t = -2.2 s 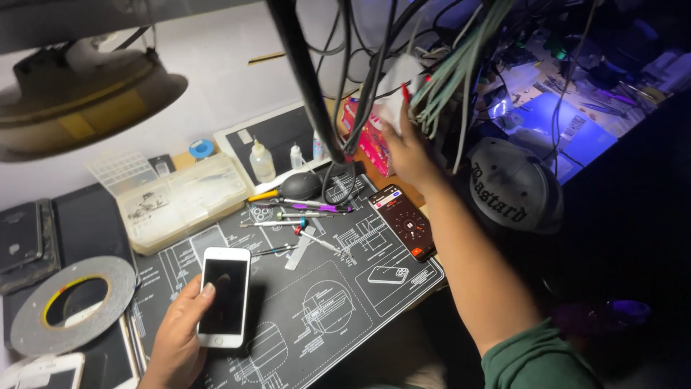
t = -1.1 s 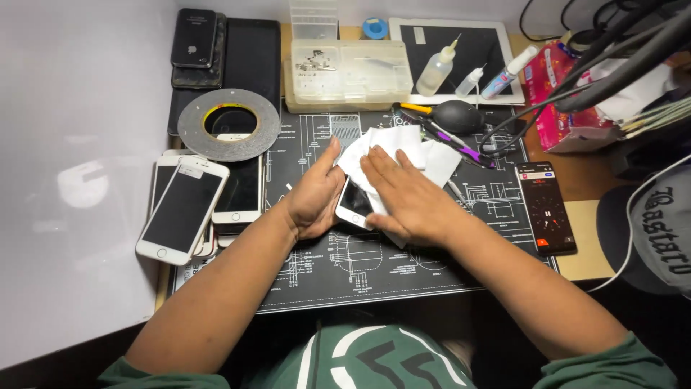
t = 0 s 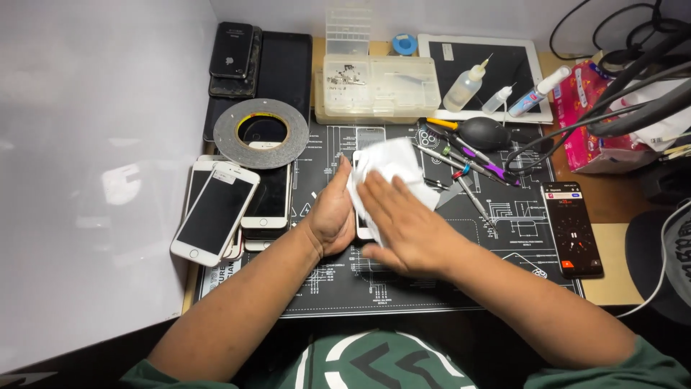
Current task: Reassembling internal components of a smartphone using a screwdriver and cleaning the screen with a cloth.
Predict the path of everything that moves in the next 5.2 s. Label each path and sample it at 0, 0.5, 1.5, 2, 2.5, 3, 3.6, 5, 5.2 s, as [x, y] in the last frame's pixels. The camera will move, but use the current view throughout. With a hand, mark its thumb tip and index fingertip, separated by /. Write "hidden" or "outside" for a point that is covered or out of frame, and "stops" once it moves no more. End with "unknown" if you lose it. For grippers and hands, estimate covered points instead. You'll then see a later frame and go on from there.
white-front iPhone with dark back: [370, 197] [375, 202] [369, 211] [370, 204] [370, 220] [369, 220] [369, 213] [372, 220] [369, 222]
white cleaning tissue: [393, 175] [395, 207] [384, 209] [383, 228] [365, 203] [369, 199] [367, 230] [381, 201] [374, 199]
left hand: [343, 155]/[385, 161] [361, 160]/[401, 169] [363, 166]/[387, 157] [350, 158]/[396, 173] [351, 170]/[396, 174] [352, 174]/[393, 174] [350, 173]/[391, 176] [357, 172]/[393, 174] [356, 176]/[392, 176]
right hand: [358, 255]/[357, 189] [390, 201]/[379, 194] [383, 206]/[379, 194] [366, 251]/[358, 216] [368, 211]/[364, 188] [370, 214]/[365, 196] [369, 251]/[356, 233] [391, 202]/[379, 194] [378, 212]/[364, 202]

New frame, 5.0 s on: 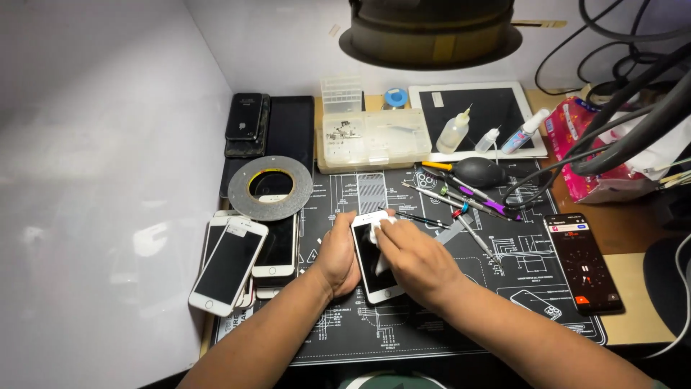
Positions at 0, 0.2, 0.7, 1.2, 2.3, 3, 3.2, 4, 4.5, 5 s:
white-front iPhone with dark back: [376, 257] [373, 259] [380, 264] [383, 262] [381, 258] [378, 281] [374, 279] [375, 273] [376, 274] [371, 263]
white cleaning tissue: [380, 239] [373, 238] [370, 229] [371, 225] [392, 340] [371, 235] [378, 250] [399, 348] [409, 336] [437, 269]
left hand: [357, 213]/[394, 212] [358, 215]/[393, 214] [363, 216]/[391, 216] [364, 214]/[391, 216] [363, 204]/[401, 217] [341, 200]/[392, 212] [339, 202]/[391, 212] [345, 199]/[390, 207] [343, 199]/[390, 207] [349, 197]/[372, 198]
right hand: [390, 240]/[378, 233] [378, 250]/[364, 241] [374, 236]/[367, 229] [375, 229]/[369, 221] [393, 333]/[381, 338] [376, 249]/[364, 237] [369, 276]/[352, 272] [407, 344]/[401, 355] [419, 335]/[412, 344] [444, 275]/[437, 273]

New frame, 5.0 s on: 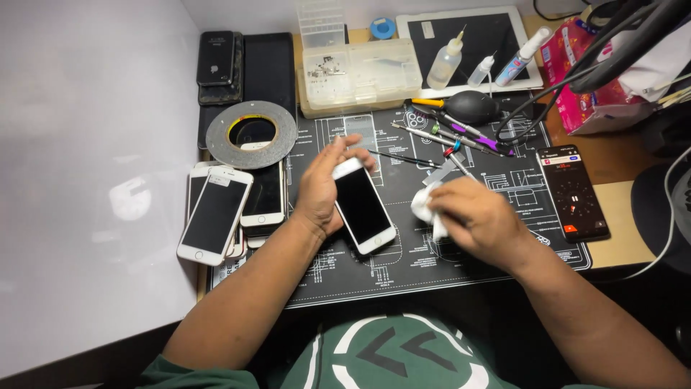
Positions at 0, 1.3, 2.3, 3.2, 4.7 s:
white-front iPhone with dark back: [363, 206] [394, 180] [359, 173] [383, 180] [369, 183]
white cleaning tissue: [430, 207] [457, 190] [440, 188] [363, 199] [413, 189]
left hand: [336, 138]/[360, 139] [348, 147]/[367, 149] [339, 163]/[383, 168] [354, 178]/[382, 196] [341, 168]/[386, 186]
right hand: [438, 213]/[430, 212] [429, 207]/[403, 181] [436, 213]/[423, 200] [370, 213]/[357, 206] [422, 200]/[416, 192]

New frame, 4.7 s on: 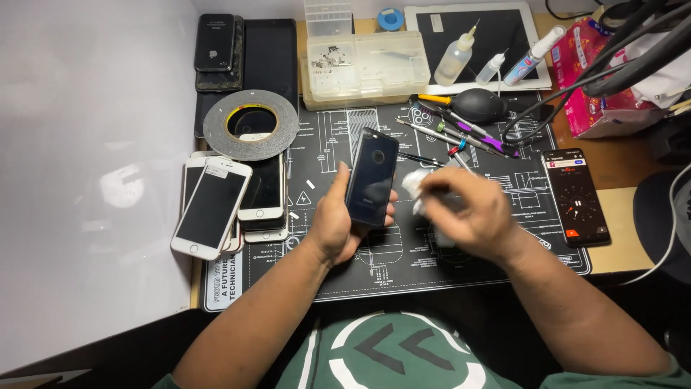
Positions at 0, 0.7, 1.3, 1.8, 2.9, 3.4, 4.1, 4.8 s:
white-front iPhone with dark back: [371, 178] [357, 168] [373, 173] [382, 182] [405, 211] [382, 188] [378, 200] [359, 192]
white cleaning tissue: [418, 187] [417, 203] [382, 208] [387, 189] [412, 140] [436, 167] [442, 213] [465, 235]
left hand: [344, 163]/[389, 182] [318, 155]/[377, 160] [341, 159]/[393, 166] [354, 173]/[401, 192] [386, 188]/[424, 230] [353, 168]/[406, 200] [383, 227]/[354, 181] [374, 213]/[341, 172]
right hand: [426, 199]/[420, 191] [418, 201]/[412, 191] [389, 224]/[378, 220] [399, 200]/[389, 202] [419, 150]/[412, 155] [445, 174]/[438, 172] [450, 212]/[445, 206] [444, 189]/[446, 183]

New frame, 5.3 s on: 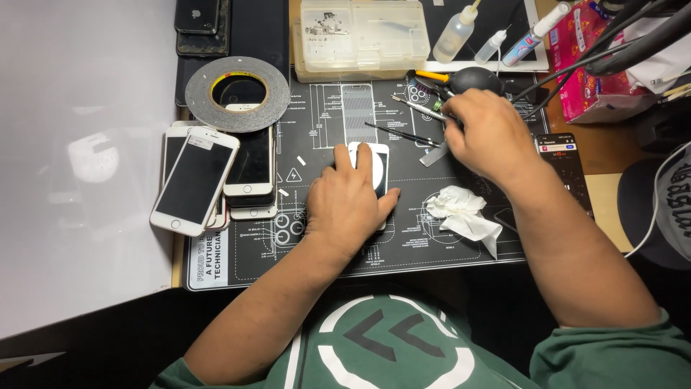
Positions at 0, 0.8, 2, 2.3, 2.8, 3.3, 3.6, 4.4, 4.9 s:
red-capped screwdriver: [453, 126] [432, 109] [362, 110] [350, 100] [351, 118] [362, 99] [363, 101] [355, 99] [355, 99]
blue-capped screwdriver: [424, 109] hidden hidden [352, 87] [372, 92] stops
green-capped screwdriver: hidden hidden hidden hidden hidden hidden [440, 103] [362, 104] [368, 107]
thin dark metal tweezers: [404, 134] [404, 134] [354, 87] [349, 86] [342, 86] stops
flat metal pry blade: [434, 156] [434, 156] [434, 156] [434, 156] [434, 156] [434, 156] [434, 156] [417, 137] [406, 125]
left hand: [395, 194]/[360, 148] [395, 121]/[392, 128] [315, 91]/[321, 94] [318, 111]/[324, 96] [322, 116]/[319, 98] [342, 125]/[333, 90] [341, 113]/[335, 104] [338, 124]/[339, 123] [356, 239]/[358, 160]
right hand: [448, 123]/[448, 113] [436, 120]/[447, 115] [380, 107]/[388, 112] [370, 98]/[375, 99] [372, 109]/[372, 111] [417, 94]/[416, 84] [460, 120]/[464, 111] [392, 114]/[386, 106] [416, 145]/[420, 126]

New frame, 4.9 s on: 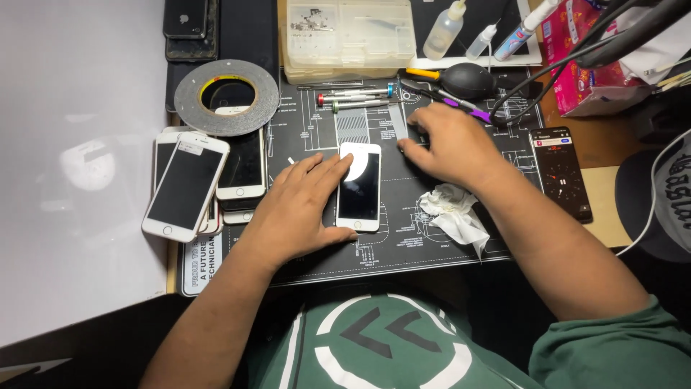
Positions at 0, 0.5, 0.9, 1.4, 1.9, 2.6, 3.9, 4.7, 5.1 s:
white-front iPhone with dark back: [358, 187] [368, 159] [367, 156] stops
white cleaning tissue: [453, 216] [453, 216] [444, 210] [433, 203] [362, 172] [340, 138] [338, 174] [368, 158] [367, 175]
flat metal pry blade: [398, 122] [400, 114] [394, 139] stops
left hand: [349, 238]/[349, 158] [378, 201]/[355, 149] [374, 197]/[353, 149] [357, 196]/[346, 179] [373, 225]/[373, 198] [369, 224]/[370, 198] [374, 222]/[367, 214] [373, 223]/[372, 196] [374, 223]/[374, 199]
right hand: [408, 143]/[412, 123] [406, 147]/[412, 142] [397, 177]/[402, 170] [447, 223]/[431, 200] [389, 180]/[381, 180] [370, 149]/[360, 147] [372, 186]/[358, 182] [390, 170]/[381, 164] [391, 186]/[381, 181]

